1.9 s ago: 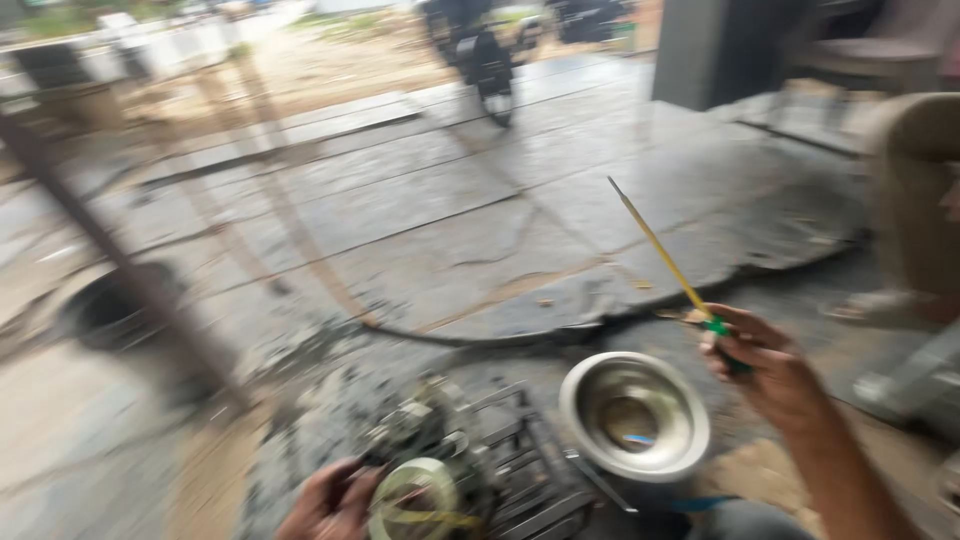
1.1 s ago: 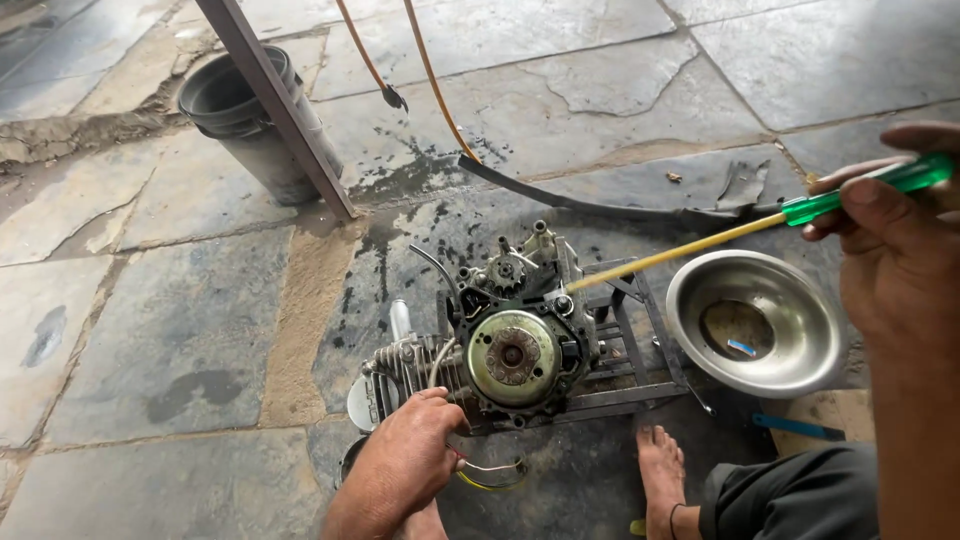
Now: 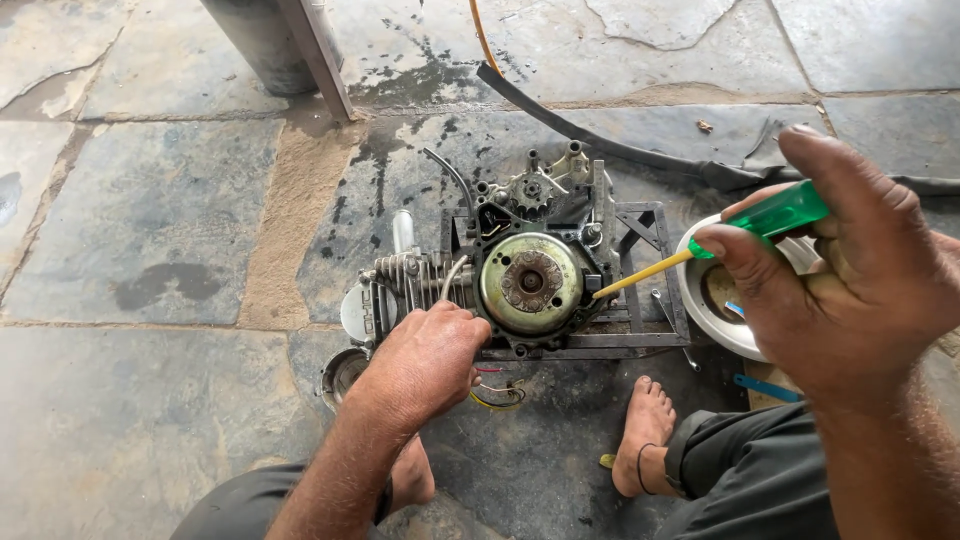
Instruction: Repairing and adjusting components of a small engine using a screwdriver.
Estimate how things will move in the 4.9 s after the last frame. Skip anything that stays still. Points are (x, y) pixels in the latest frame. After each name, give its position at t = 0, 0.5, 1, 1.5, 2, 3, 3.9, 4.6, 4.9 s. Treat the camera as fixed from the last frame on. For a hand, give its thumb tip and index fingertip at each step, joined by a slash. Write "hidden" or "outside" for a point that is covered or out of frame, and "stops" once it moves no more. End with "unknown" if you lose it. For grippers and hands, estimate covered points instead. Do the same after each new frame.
green-handled screwdriver with yellow shaft: (690, 253) (694, 247) (692, 251) (675, 259) (679, 261) (681, 265) (657, 254) (710, 268) (679, 281)
pickup coil with sleeved wire harness: (449, 327) (449, 326) (450, 326) (450, 326) (456, 322) (485, 301) stops
left hand: (473, 371)/(472, 350) (473, 370)/(474, 352) (470, 367)/(473, 350) (471, 368)/(471, 353) (481, 363)/(485, 348) (679, 280)/(679, 274) (654, 275)/(651, 272) (668, 284)/(669, 294) (684, 306)/(697, 279)
right hand: (710, 225)/(776, 149) (717, 221)/(801, 145) (715, 227)/(795, 151) (698, 228)/(758, 158) (717, 180)/(747, 184) (790, 160)/(739, 237) (768, 166)/(675, 192) (653, 206)/(687, 157) (700, 217)/(721, 184)

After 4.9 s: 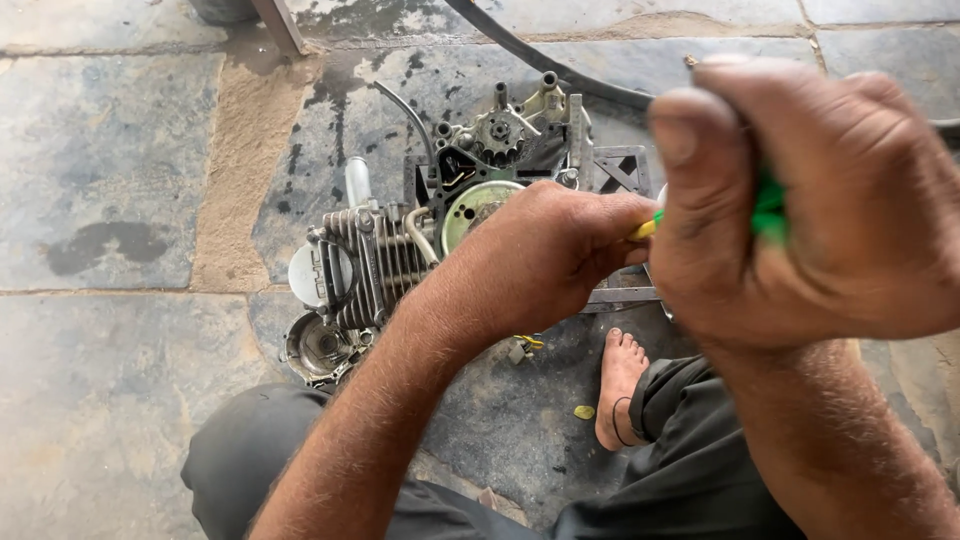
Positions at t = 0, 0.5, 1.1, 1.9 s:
green-handled screwdriver with yellow shaft: (650, 226) (641, 222) (636, 217) (612, 194)
left hand: (654, 258)/(670, 226) (648, 248)/(672, 209) (645, 244)/(670, 210) (627, 230)/(615, 214)
right hand: (679, 135)/(705, 98) (651, 109)/(680, 94) (654, 115)/(705, 78) (673, 143)/(624, 70)

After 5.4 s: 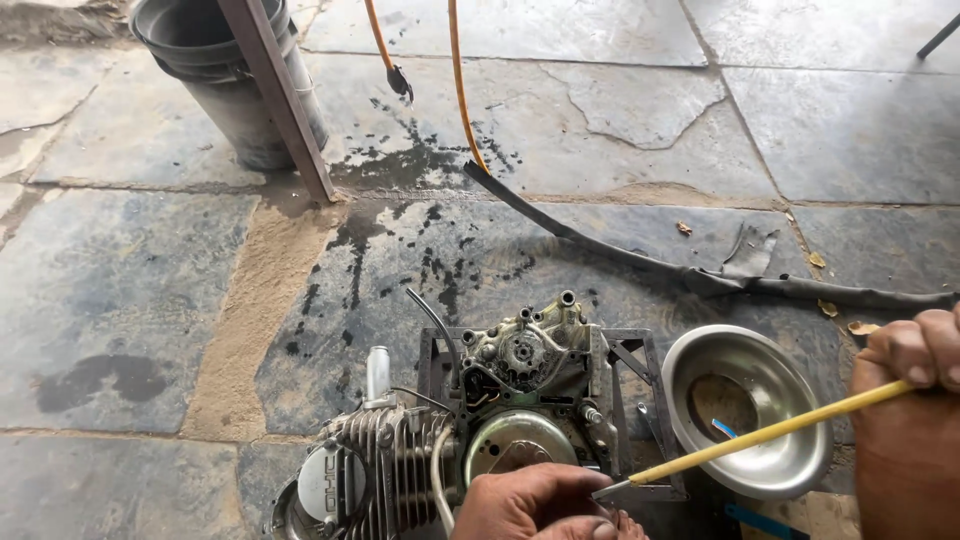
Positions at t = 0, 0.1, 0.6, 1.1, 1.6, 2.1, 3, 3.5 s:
green-handled screwdriver with yellow shaft: (840, 408) (840, 408) (849, 409) (813, 384) (807, 476) (746, 493) (743, 500) (751, 489)
left hand: (595, 521)/(602, 483) (601, 524)/(607, 488) (615, 526)/(614, 502) (569, 490)/(561, 498) (491, 473)/(501, 442) (501, 492)/(484, 432) (509, 489)/(484, 438) (510, 492)/(488, 444)
right hand: outside outside outside outside (958, 465)/(936, 450) (784, 504)/(775, 469) (787, 522)/(777, 477) (832, 492)/(808, 457)

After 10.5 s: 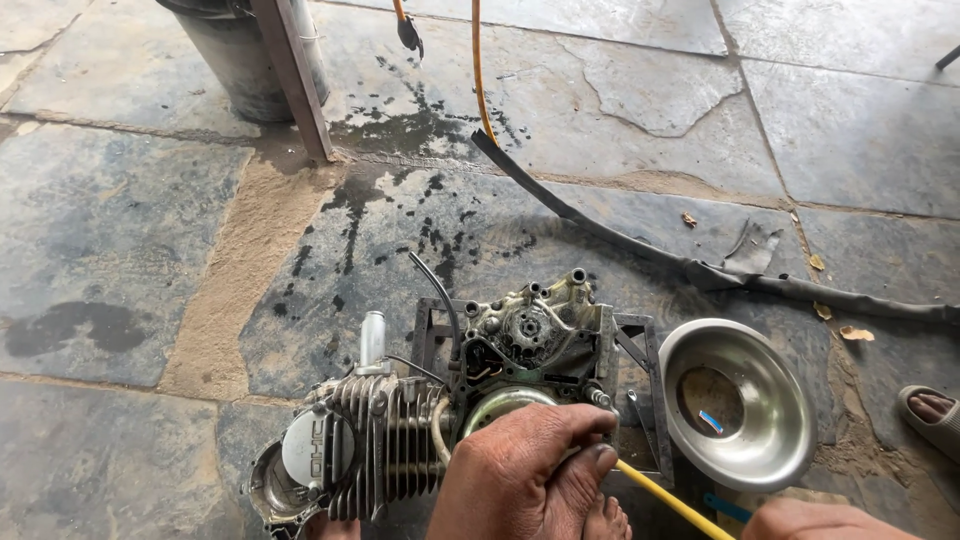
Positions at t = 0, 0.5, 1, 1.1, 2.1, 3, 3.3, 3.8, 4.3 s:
green-handled screwdriver with yellow shaft: hidden hidden (712, 507) (706, 506) (747, 514) (703, 486) (712, 494) (716, 480) (700, 480)
pickup coil with sleeved wire harness: (442, 450) (442, 450) (442, 450) (446, 456) (481, 516) (479, 504) (474, 504) (466, 478) (459, 345)
left hand: (607, 446)/(607, 420) (608, 463)/(605, 425) (605, 466)/(591, 428) (599, 460)/(587, 424) (503, 406)/(490, 370) (476, 433)/(457, 387) (489, 448)/(469, 398) (427, 461)/(456, 410) (402, 380)/(416, 387)

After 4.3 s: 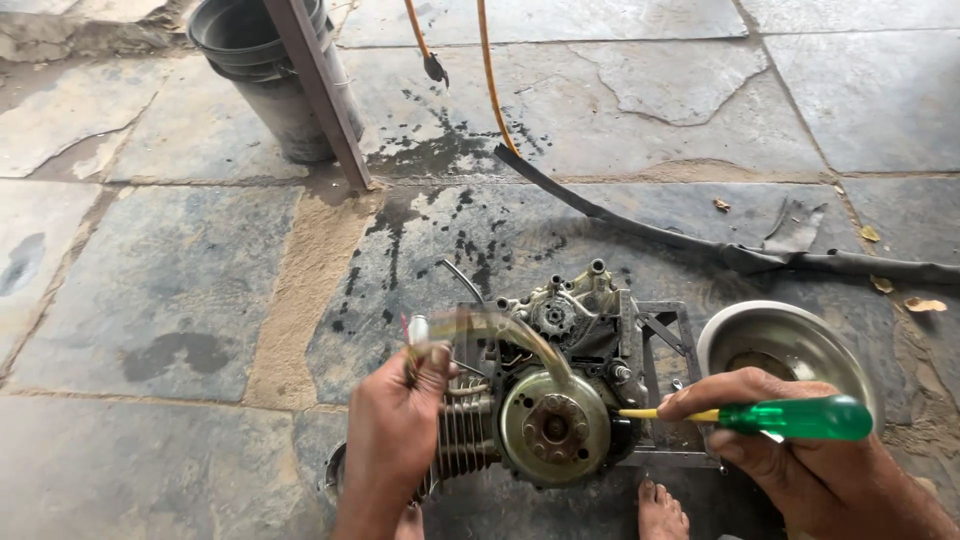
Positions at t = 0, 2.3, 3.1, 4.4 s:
green-handled screwdriver with yellow shaft: (715, 415) (656, 345) (802, 324) (882, 321)
pickup coil with sleeved wire harness: (487, 324) (457, 379) (531, 411) (517, 389)
left hand: (443, 358)/(456, 366) (439, 427)/(428, 424) (584, 419)/(554, 380) (530, 400)/(525, 379)
right hand: (710, 443)/(684, 409) (624, 388)/(624, 383) (748, 335)/(711, 332) (801, 341)/(767, 341)

